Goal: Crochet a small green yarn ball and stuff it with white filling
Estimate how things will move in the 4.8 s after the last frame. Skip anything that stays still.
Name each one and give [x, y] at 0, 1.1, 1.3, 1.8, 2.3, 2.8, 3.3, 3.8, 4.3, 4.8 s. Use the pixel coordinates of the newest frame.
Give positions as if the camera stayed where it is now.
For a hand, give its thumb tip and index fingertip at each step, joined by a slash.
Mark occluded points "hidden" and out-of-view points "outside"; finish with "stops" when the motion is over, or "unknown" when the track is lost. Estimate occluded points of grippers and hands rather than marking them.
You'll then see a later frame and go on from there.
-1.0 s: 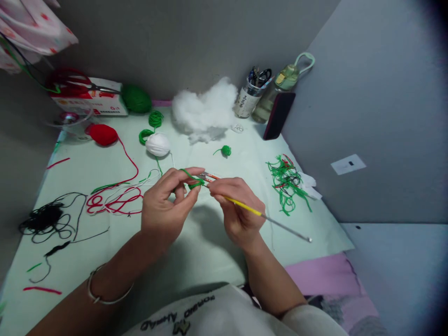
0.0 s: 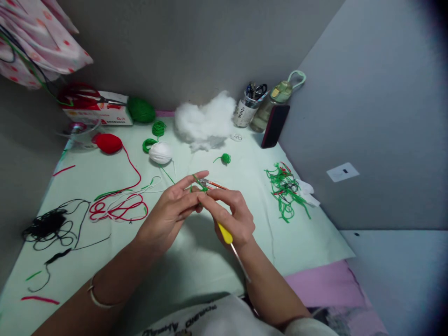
yellow-handled crochet hook: [226, 234] [253, 188] [249, 190] [252, 199] [255, 188] [258, 185] [253, 180] [228, 232] [237, 214] [251, 187]
right hand: [209, 205]/[198, 196] [231, 186]/[219, 188] [225, 186]/[216, 186] [227, 195]/[216, 192] [236, 187]/[224, 188] [242, 182]/[231, 184] [241, 179]/[228, 186] [212, 205]/[202, 200] [214, 198]/[205, 191] [228, 183]/[219, 184]

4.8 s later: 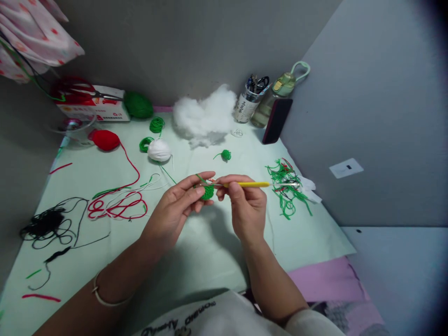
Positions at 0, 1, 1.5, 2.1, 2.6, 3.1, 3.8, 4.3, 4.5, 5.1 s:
yellow-handled crochet hook: [252, 185] [246, 191] [250, 187] [254, 189] [254, 198] [255, 182] [249, 191] [249, 185] [252, 180] [223, 227]
loose coil of green yarn: [146, 145] [146, 145] [146, 145] [146, 145] [146, 145] [146, 145] [145, 166] stops
right hand: [228, 181]/[218, 182] [223, 185]/[213, 185] [227, 183]/[216, 184] [229, 186]/[216, 188] [229, 192]/[217, 191] [236, 181]/[222, 185] [225, 185]/[214, 185] [227, 183]/[215, 186] [232, 179]/[221, 182] [212, 201]/[199, 197]

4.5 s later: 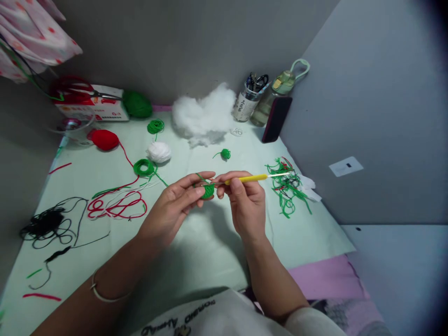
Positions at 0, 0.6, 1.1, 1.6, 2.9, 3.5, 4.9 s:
yellow-handled crochet hook: [251, 178] [222, 226] [245, 197] [247, 186] [248, 192] [248, 186] [256, 181]
loose coil of green yarn: [144, 168] [144, 168] [147, 172] [158, 179] stops
left hand: [209, 186]/[214, 175] [211, 192]/[208, 169] [212, 189]/[209, 170] [210, 190]/[213, 174] [213, 193]/[216, 175] [211, 190]/[214, 173] [205, 185]/[209, 171]
right hand: [231, 178]/[220, 181] [211, 200]/[198, 196] [217, 191]/[206, 186] [224, 182]/[214, 182] [224, 185]/[212, 184] [224, 181]/[216, 181] [235, 181]/[223, 181]

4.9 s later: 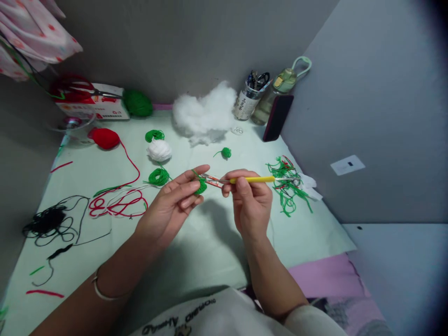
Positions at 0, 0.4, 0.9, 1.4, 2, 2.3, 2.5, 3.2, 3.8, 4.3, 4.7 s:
yellow-handled crochet hook: [256, 179] [253, 175] [253, 174] [241, 218] [251, 189] [258, 176] [248, 180] [239, 217] [242, 202] [250, 185] [255, 175]
small green crochet piece: [201, 186] [203, 189] [208, 192] [204, 188] [207, 191] [199, 186] [207, 192] [201, 189] [205, 188] [210, 193] [204, 191]
left hand: [205, 183]/[209, 169] [206, 186]/[208, 169] [209, 191]/[211, 172] [210, 189]/[204, 163] [213, 191]/[216, 172] [205, 185]/[206, 167] [212, 192]/[218, 175] [210, 190]/[203, 167] [214, 190]/[209, 167] [212, 188]/[216, 171] [207, 190]/[209, 171]
right hand: [236, 179]/[223, 179] [237, 174]/[226, 178] [238, 174]/[227, 178] [212, 199]/[203, 193] [225, 184]/[213, 186] [240, 177]/[227, 181] [229, 178]/[216, 180] [212, 200]/[200, 195] [216, 191]/[206, 186] [225, 181]/[217, 180] [239, 175]/[227, 180]

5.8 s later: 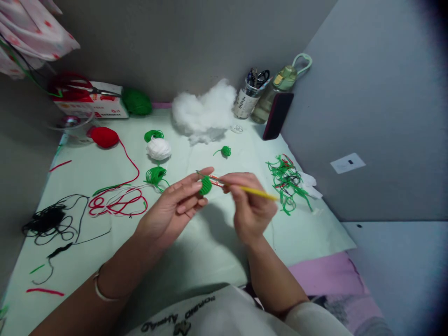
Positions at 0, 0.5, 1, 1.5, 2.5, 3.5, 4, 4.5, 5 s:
yellow-handled crochet hook: [258, 192] [254, 173] [235, 218] [254, 174] [248, 186] [257, 176] [262, 180] [258, 190] [255, 173]
right hand: [228, 186]/[221, 180] [236, 174]/[225, 177] [217, 195]/[205, 190] [238, 175]/[224, 177] [227, 180]/[215, 181] [238, 176]/[225, 181] [239, 179]/[225, 180] [230, 186]/[220, 181] [238, 173]/[226, 177]

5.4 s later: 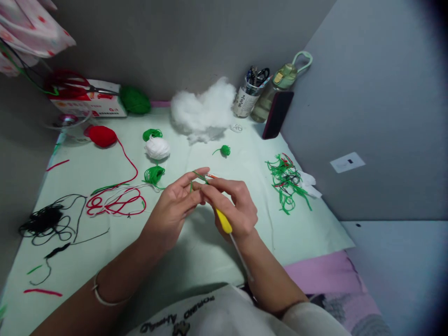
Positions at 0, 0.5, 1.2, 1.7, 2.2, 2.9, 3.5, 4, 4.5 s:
yellow-handled crochet hook: [225, 222] [260, 176] [250, 198] [262, 197] outside outside outside [315, 325] outside
small green crochet piece: [200, 189] [202, 187] [201, 186] [208, 206] outside outside outside [255, 329] outside
left hand: [211, 187]/[209, 169] [207, 184]/[209, 167] [211, 188]/[206, 168] [215, 200]/[220, 180] outside/[252, 315] outside outside/[242, 299] [261, 333]/[256, 288] [250, 330]/[245, 294]
right hand: [211, 196]/[199, 193] [239, 176]/[225, 177] [219, 192]/[207, 186] [237, 190]/[222, 192] outside outside outside [297, 320]/[275, 312] [294, 326]/outside

